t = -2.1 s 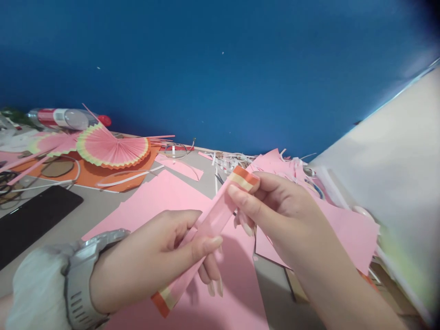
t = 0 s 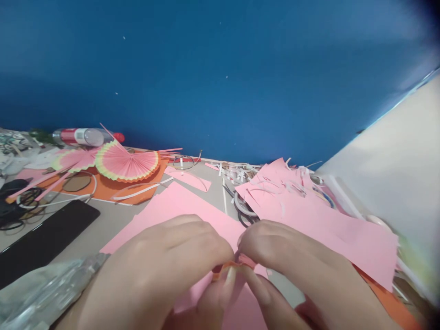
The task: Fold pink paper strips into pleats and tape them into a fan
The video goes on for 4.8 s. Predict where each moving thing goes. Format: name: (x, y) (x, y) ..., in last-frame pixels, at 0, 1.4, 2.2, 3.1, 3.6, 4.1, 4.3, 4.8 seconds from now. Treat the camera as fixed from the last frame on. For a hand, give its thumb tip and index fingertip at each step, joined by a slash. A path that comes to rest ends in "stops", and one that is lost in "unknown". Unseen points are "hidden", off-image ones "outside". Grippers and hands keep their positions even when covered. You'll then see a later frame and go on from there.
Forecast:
pleated pink paper strip with orange and yellow trim: (230, 269) (234, 254) (232, 246) (230, 237) (233, 243) (232, 241) (234, 243) (240, 246)
left hand: (229, 263)/(242, 296) (218, 259)/(217, 280) (209, 253)/(207, 281) (243, 234)/(224, 277) (240, 250)/(244, 281) (235, 239)/(240, 279) (233, 245)/(238, 277) (233, 251)/(224, 296)
right hand: (246, 272)/(235, 283) (242, 258)/(240, 264) (237, 253)/(237, 274) (238, 264)/(235, 241) (246, 235)/(248, 253) (245, 226)/(243, 245) (240, 230)/(242, 243) (248, 234)/(254, 246)

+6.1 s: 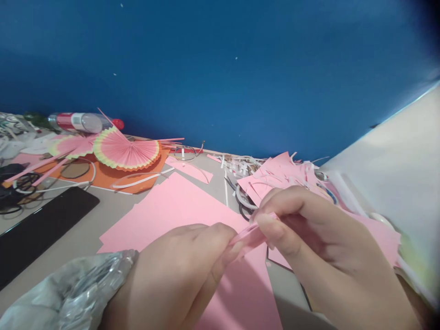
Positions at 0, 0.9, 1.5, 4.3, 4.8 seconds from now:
pleated pink paper strip with orange and yellow trim: (246, 238) (246, 246) (251, 242) (208, 248) (212, 241)
right hand: (259, 220)/(265, 235) (244, 226)/(255, 240) (268, 215)/(281, 232) unknown

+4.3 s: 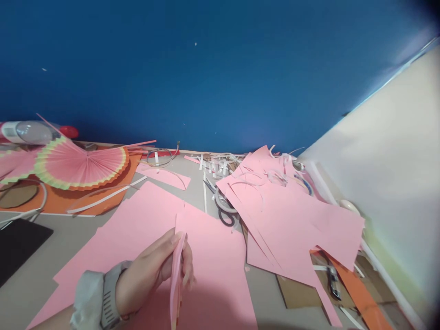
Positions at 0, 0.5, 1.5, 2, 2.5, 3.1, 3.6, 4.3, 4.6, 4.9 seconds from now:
pleated pink paper strip with orange and yellow trim: (177, 277) (181, 268) (180, 259) (189, 235) (192, 232) (191, 232) (191, 233) (196, 228) (195, 231) (198, 228)
left hand: (181, 232)/(186, 262) (183, 232)/(187, 252) (188, 234)/(197, 246) (188, 234)/(190, 252) (185, 246)/(186, 254) (187, 237)/(184, 262) (188, 239)/(178, 262) (187, 239)/(182, 265) (190, 238)/(186, 271) (189, 237)/(189, 264)

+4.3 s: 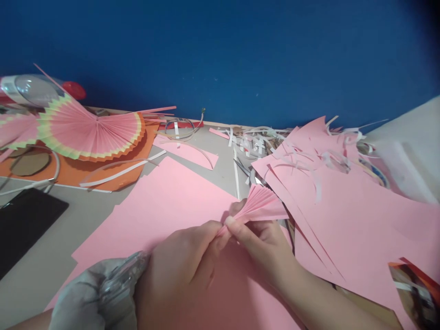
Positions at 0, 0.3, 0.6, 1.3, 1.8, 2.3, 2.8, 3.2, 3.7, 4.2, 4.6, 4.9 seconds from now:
pleated pink paper strip with orange and yellow trim: (235, 220) (234, 222) (238, 220) (238, 219) (235, 220) (234, 216) (236, 221) (236, 222) (235, 222) (236, 228) (234, 230) (232, 231)
left hand: (223, 233)/(216, 265) (226, 231)/(221, 273) (227, 230)/(225, 264) (218, 239)/(215, 260) (232, 230)/(227, 273) (224, 234)/(219, 258) (223, 234)/(209, 255) (224, 234)/(210, 259) (228, 232)/(212, 266) (230, 235)/(218, 270) (229, 238)/(218, 266) (230, 236)/(221, 264)
right hand: (224, 220)/(224, 239) (229, 211)/(230, 231) (244, 198)/(255, 228) (243, 197)/(250, 223) (237, 205)/(240, 232) (227, 212)/(227, 233) (235, 217)/(231, 226) (234, 220)/(229, 227) (227, 217)/(234, 245) (240, 200)/(250, 233) (259, 189)/(253, 209) (265, 186)/(252, 208)

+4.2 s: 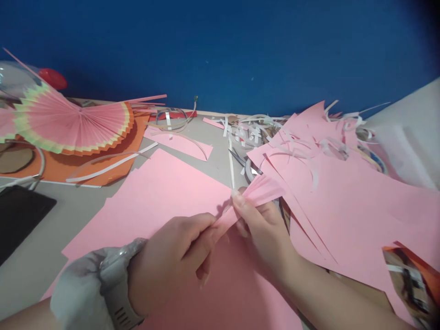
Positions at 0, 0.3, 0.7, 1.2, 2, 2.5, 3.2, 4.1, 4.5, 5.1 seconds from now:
pleated pink paper strip with orange and yellow trim: (228, 218) (226, 220) (225, 222) (229, 217) (232, 220) (230, 219) (224, 250) (190, 244) (192, 238) (191, 234)
right hand: (233, 189)/(242, 222) (252, 178)/(246, 199) (258, 174)/(245, 198) (273, 173)/(244, 197) (280, 170)/(258, 191) (278, 167)/(258, 188) (261, 179)/(245, 199) (201, 243)/(203, 251) (198, 236)/(204, 241) (206, 236)/(203, 238)

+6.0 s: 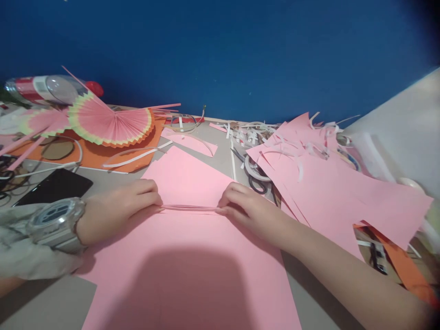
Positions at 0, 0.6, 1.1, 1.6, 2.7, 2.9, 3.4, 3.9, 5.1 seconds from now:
pleated pink paper strip with orange and yellow trim: (190, 208) (187, 208) (190, 206) (189, 206) (186, 207) (186, 208) (212, 201) (240, 214) (235, 243)
left hand: (159, 203)/(159, 209) (138, 206)/(153, 211) (181, 206)/(182, 211) (151, 204)/(158, 206) (126, 216)/(150, 217) (129, 228)/(150, 218) (210, 205)/(206, 225) (249, 200)/(250, 214) (237, 208)/(258, 235)
right hand: (222, 206)/(224, 212) (223, 210)/(220, 213) (200, 208)/(199, 210) (230, 207)/(221, 209) (232, 215)/(222, 217) (230, 219)/(222, 215) (252, 175)/(239, 168) (243, 185)/(228, 190) (240, 201)/(212, 198)

